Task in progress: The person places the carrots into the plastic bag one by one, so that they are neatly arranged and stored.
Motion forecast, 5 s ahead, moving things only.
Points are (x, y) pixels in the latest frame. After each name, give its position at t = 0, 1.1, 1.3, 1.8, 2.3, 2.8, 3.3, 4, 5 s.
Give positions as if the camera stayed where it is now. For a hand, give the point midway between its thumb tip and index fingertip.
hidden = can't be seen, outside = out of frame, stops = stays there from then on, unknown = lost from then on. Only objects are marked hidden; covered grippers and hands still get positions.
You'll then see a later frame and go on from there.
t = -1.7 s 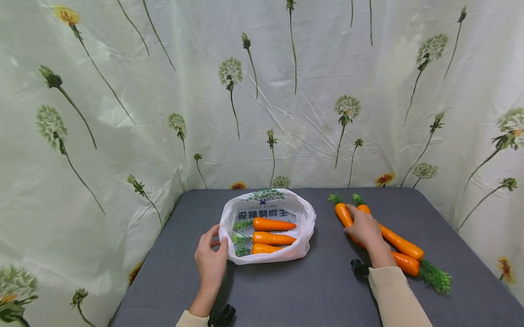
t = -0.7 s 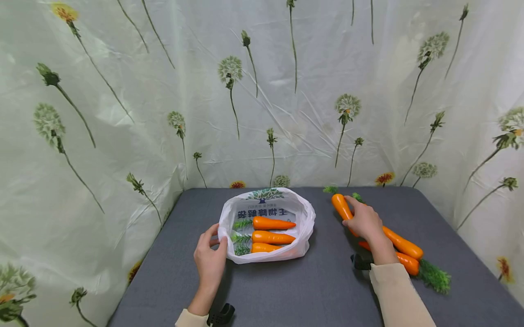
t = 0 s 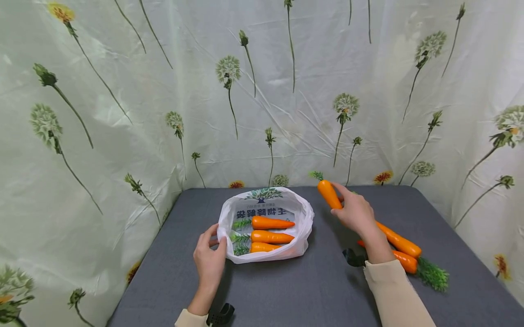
orange carrot with green top: (332, 198) (291, 198) (283, 200) (271, 213) (269, 220) (269, 222) stops
deep orange carrot with green top: (271, 223) (271, 223) (271, 223) (271, 223) (267, 220) (264, 217) (261, 214) (264, 214) (270, 214)
right hand: (331, 197) (289, 199) (281, 202) (270, 213) (268, 219) (266, 222) (268, 223) (270, 225) (266, 217)

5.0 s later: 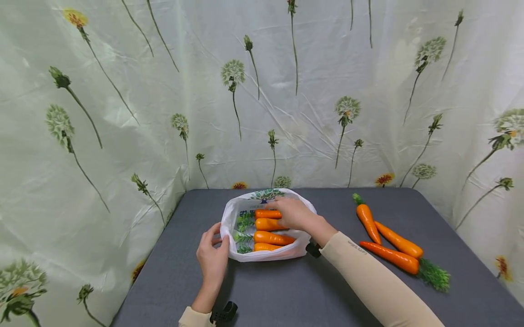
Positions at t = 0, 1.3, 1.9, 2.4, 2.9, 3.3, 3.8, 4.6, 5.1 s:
red-orange carrot with green top: (394, 258) (394, 258) (394, 258) (394, 258) (394, 258) (388, 264) (386, 263) (383, 259) (373, 247)
right hand: (269, 217) (309, 213) (348, 225) (371, 243) (383, 252) (387, 265) (386, 269) (385, 265) (375, 255)

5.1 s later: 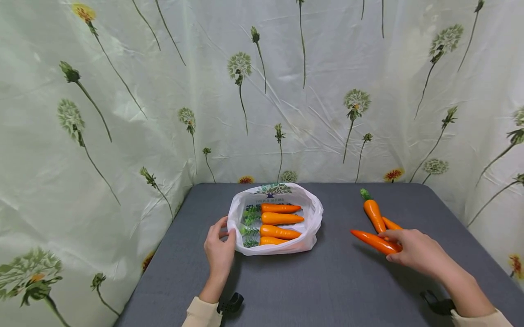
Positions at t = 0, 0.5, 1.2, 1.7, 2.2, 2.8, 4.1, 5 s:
red-orange carrot with green top: (379, 243) (362, 231) (338, 214) (318, 204) (295, 198) (279, 196) (265, 209) (271, 208)
right hand: (383, 251) (364, 240) (341, 221) (322, 210) (300, 204) (283, 200) (263, 213) (273, 210)

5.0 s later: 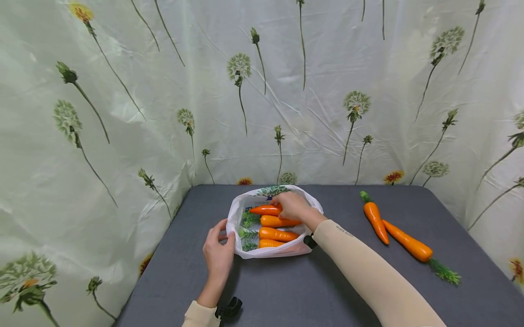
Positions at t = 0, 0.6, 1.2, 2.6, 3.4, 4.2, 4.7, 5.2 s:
orange carrot with short green top: (376, 221) (376, 221) (376, 221) (376, 221) (378, 222) (369, 223) (359, 224) (353, 224)
right hand: (272, 212) (272, 209) (281, 207) (350, 207) (376, 214) (369, 218) (362, 222) (359, 223)

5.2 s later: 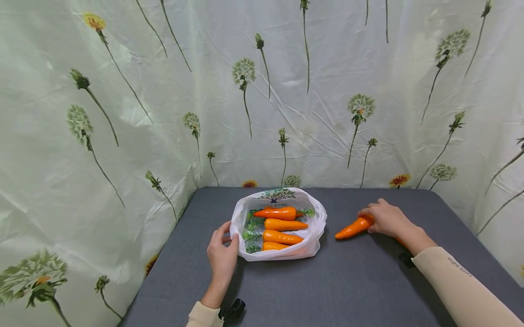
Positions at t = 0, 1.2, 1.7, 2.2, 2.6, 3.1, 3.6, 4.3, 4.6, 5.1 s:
orange carrot with short green top: (356, 227) (358, 217) (351, 213) (342, 209) (332, 206) (313, 200) (285, 200) (274, 210) (274, 217) (275, 224)
right hand: (363, 226) (365, 220) (358, 217) (349, 215) (338, 212) (318, 206) (292, 203) (279, 214) (282, 220) (285, 226)

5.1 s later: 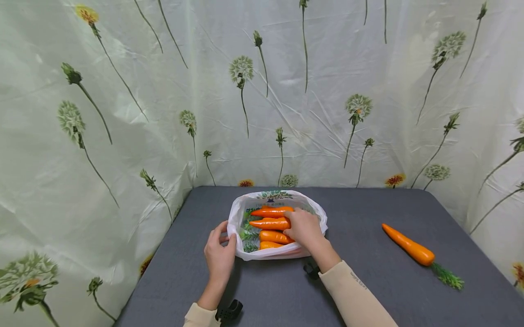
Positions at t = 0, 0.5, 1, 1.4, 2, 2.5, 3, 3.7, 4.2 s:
right hand: (282, 225) (285, 226) (287, 222) (288, 217) (297, 215) (320, 214) (356, 219) (396, 233) (408, 244)

